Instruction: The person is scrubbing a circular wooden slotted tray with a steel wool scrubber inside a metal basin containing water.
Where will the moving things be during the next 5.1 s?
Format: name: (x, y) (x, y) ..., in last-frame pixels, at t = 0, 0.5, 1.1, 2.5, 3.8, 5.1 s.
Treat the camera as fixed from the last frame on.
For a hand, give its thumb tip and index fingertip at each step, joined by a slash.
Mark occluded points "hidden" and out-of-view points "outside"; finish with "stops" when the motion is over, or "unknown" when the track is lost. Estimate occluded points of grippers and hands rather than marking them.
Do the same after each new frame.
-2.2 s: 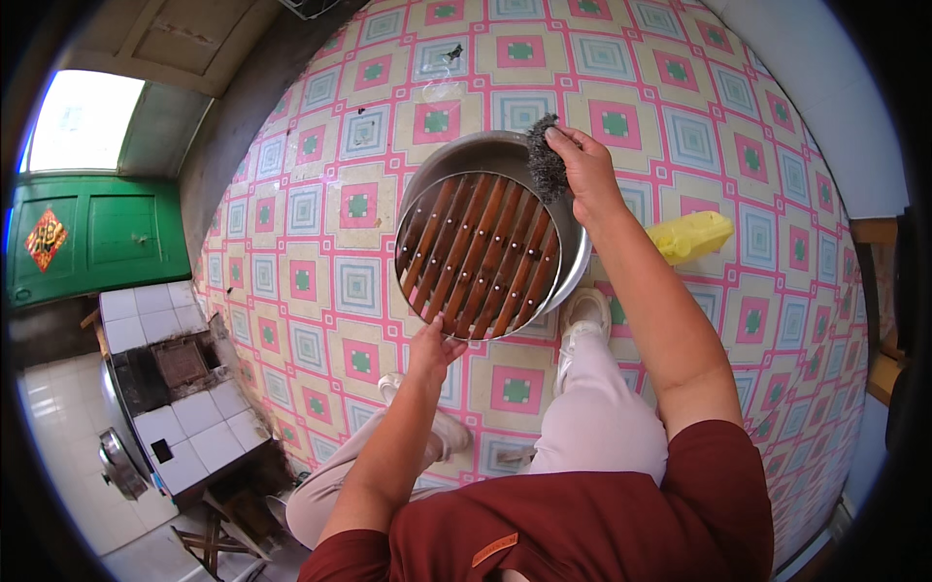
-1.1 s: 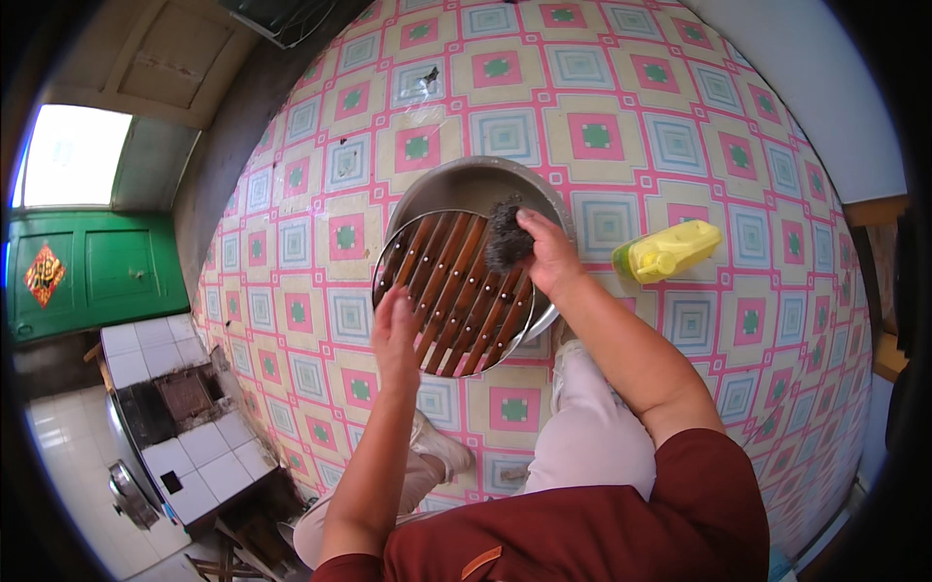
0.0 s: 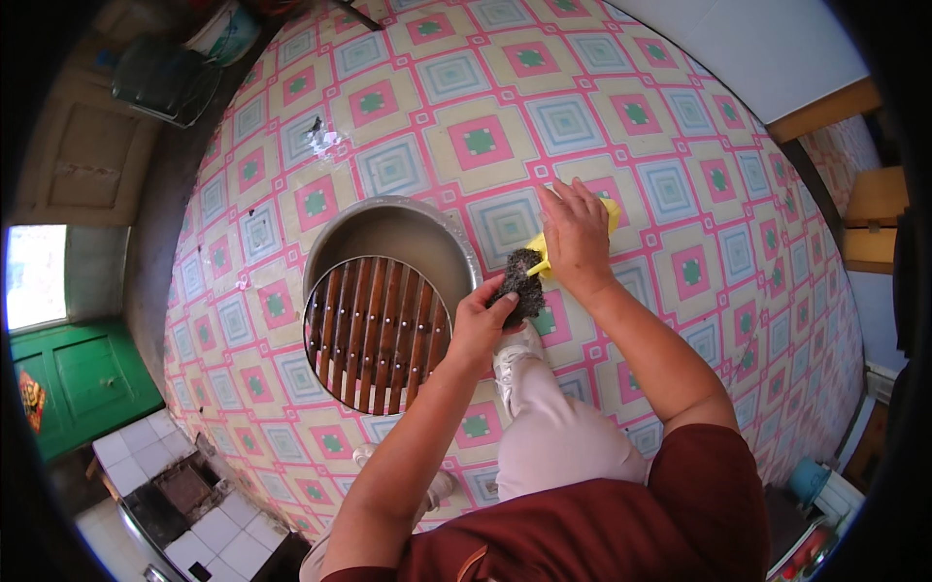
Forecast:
round wooden slatted tray: (377, 335) (377, 335) (377, 335) (302, 300) (287, 318) (275, 333)
steel wool scrubber: (520, 287) (457, 280) (402, 300) (278, 299) (212, 337) (210, 347)
left hand: (515, 295)/(514, 277) (450, 296)/(450, 278) (342, 379)/(324, 371) (300, 396)/(282, 350) (283, 428)/(264, 379) (278, 444)/(258, 392)
right hand: (548, 219)/(545, 189) (491, 240)/(489, 211) (394, 290)/(384, 284) (307, 303)/(294, 301) (235, 347)/(220, 342) (227, 346)/(212, 346)

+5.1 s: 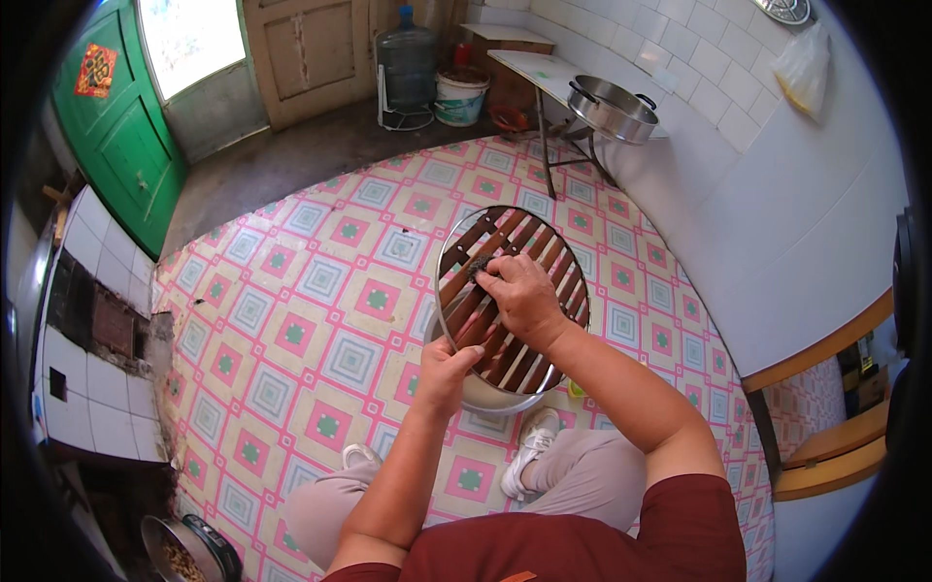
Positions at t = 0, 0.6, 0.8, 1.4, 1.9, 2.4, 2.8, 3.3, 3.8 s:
round wooden slatted tray: (513, 300) (531, 315) (514, 306) (521, 319) (525, 322) (514, 318) (513, 321) (516, 321) (503, 317)
steel wool scrubber: (485, 271) (531, 246) (479, 247) (496, 227) (511, 232) (525, 225) (544, 247) (554, 237) (548, 231)
left hand: (481, 349)/(481, 316) (493, 357)/(496, 324) (485, 354)/(487, 321) (486, 356)/(488, 322) (490, 357)/(492, 324) (464, 349)/(470, 323) (431, 326)/(453, 324) (449, 325)/(462, 323) (438, 322)/(451, 321)
right hand: (503, 280)/(489, 271) (531, 251)/(520, 244) (504, 261)/(489, 254) (512, 247)/(497, 239) (511, 247)/(500, 239) (540, 231)/(527, 224) (548, 226)/(540, 212) (553, 215)/(548, 203) (546, 241)/(540, 222)

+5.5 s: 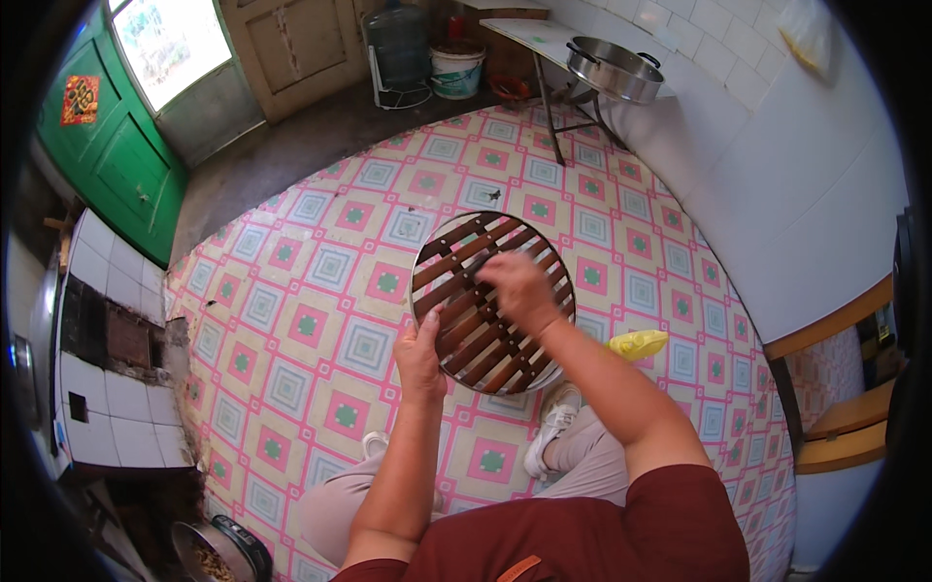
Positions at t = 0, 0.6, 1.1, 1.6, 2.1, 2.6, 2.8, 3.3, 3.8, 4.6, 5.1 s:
round wooden slatted tray: (492, 303) (501, 303) (493, 285) (499, 291) (467, 293) (459, 295) (475, 302) (483, 308) (483, 309) (463, 309) (447, 300)
steel wool scrubber: (488, 279) (584, 222) (575, 242) (582, 260) (433, 335) (439, 322) (528, 256) (517, 255) (498, 265) (429, 337) (437, 337)
left hand: (436, 313)/(442, 305) (418, 311)/(432, 308) (398, 297)/(420, 287) (440, 340)/(447, 307) (424, 354)/(424, 315) (419, 359)/(415, 313) (434, 368)/(431, 319) (439, 374)/(438, 326) (444, 376)/(444, 330) (410, 363)/(415, 326) (403, 361)/(398, 320)
right hand: (503, 278)/(490, 275) (595, 236)/(583, 222) (573, 239)/(569, 233) (587, 243)/(585, 235) (456, 345)/(439, 343) (464, 329)/(446, 327) (529, 264)/(513, 257) (527, 261)/(512, 253) (510, 273)/(493, 265) (444, 363)/(431, 359) (460, 359)/(445, 355)

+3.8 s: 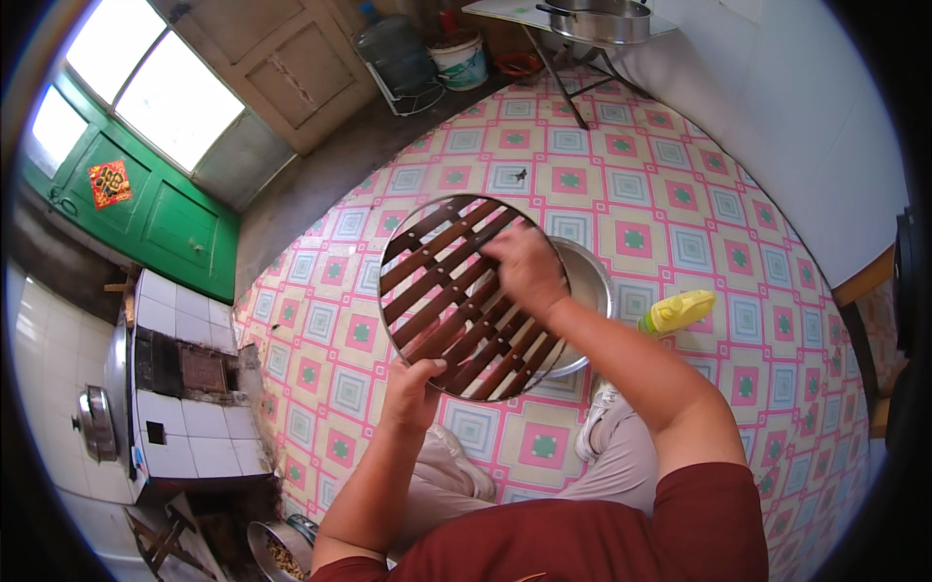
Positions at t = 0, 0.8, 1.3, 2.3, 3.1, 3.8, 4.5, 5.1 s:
round wooden slatted tray: (475, 297) (464, 299) (446, 293) (440, 292) (431, 291) (431, 293) (432, 290) (428, 278)
steel wool scrubber: (492, 250) (424, 331) (436, 330) (434, 336) (458, 304) (462, 296) (494, 271) (448, 298)
left hand: (440, 366)/(442, 322) (415, 357)/(421, 322) (408, 355)/(404, 318) (397, 354)/(395, 316) (399, 353)/(395, 317) (396, 353)/(392, 318) (398, 347)/(397, 309) (392, 335)/(390, 300)
right hand: (505, 256)/(487, 251) (441, 354)/(428, 351) (462, 348)/(445, 346) (457, 360)/(444, 358) (477, 324)/(462, 316) (485, 311)/(470, 304) (507, 282)/(491, 276) (470, 317)/(453, 317)

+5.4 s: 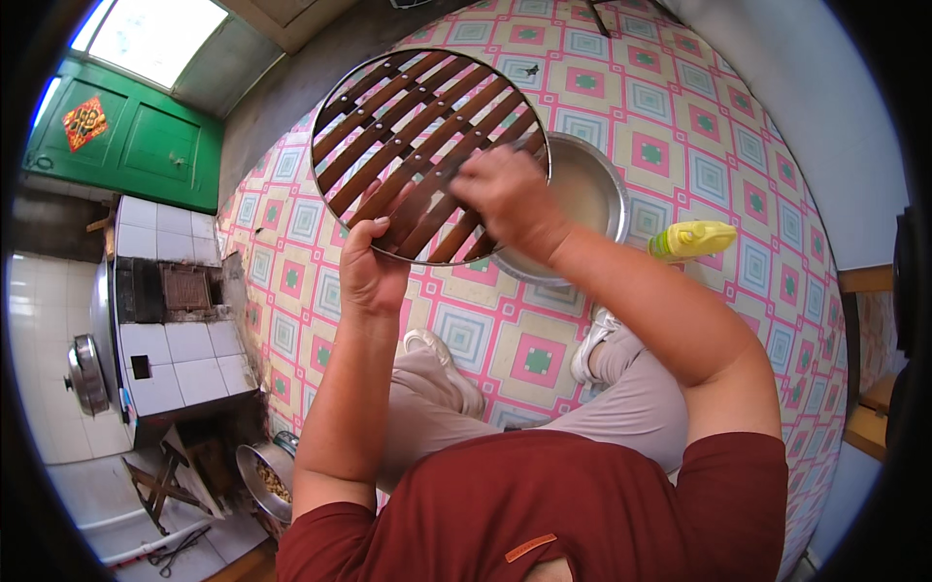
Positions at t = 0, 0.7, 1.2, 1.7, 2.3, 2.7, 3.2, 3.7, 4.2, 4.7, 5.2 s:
round wooden slatted tray: (431, 156) (443, 154) (451, 153) (428, 151) (408, 154) (396, 151) (409, 154) (424, 131) (477, 134) (488, 216) (515, 276)
steel wool scrubber: (457, 172) (572, 137) (568, 135) (535, 109) (509, 150) (499, 141) (516, 147) (530, 198) (606, 142) hidden hidden
left hand: (386, 224)/(381, 181) (364, 226)/(372, 184) (400, 235)/(412, 192) (405, 239)/(405, 188) (388, 240)/(384, 191) (384, 239)/(375, 190) (390, 238)/(388, 191) (396, 219)/(400, 189) (366, 210)/(378, 210) (377, 216)/(378, 191) (459, 260)/(465, 256)
right hand: (482, 195)/(462, 190) (562, 102)/(553, 97) (558, 105)/(546, 104) (560, 121)/(538, 107) (532, 169)/(515, 159) (522, 160)/(505, 150) (536, 161)/(515, 153) (517, 131)/(512, 134) (580, 85)/(563, 96) (539, 149)/(535, 153) (509, 233)/(504, 202)

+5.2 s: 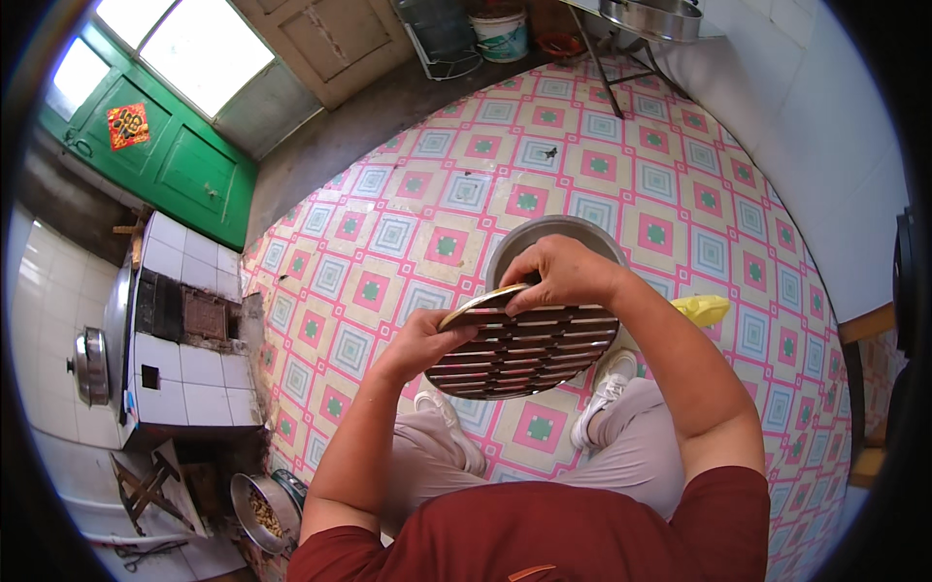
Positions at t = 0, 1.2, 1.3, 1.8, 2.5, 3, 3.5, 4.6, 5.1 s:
round wooden slatted tray: (520, 346) (494, 286) (484, 304) (499, 278) (506, 280) (505, 287) (513, 306) (504, 291) (497, 290)
steel wool scrubber: hidden (522, 225) (456, 274) (450, 289) (461, 234) (488, 204) (519, 202) (538, 215) (603, 165)
left hand: (472, 330)/(477, 327) (467, 313)/(468, 308) (463, 317)/(464, 309) (460, 309)/(459, 308) (430, 290)/(439, 277) (438, 298)/(447, 284) (444, 303)/(453, 287) (433, 296)/(440, 287) (437, 295)/(443, 286)
right hand: (516, 310)/(514, 282) (537, 239)/(523, 224) (482, 296)/(464, 286) (473, 318)/(451, 308) (481, 260)/(464, 244) (504, 226)/(491, 212) (532, 225)/(518, 210) (539, 192)/(521, 173) (619, 147)/(611, 126)

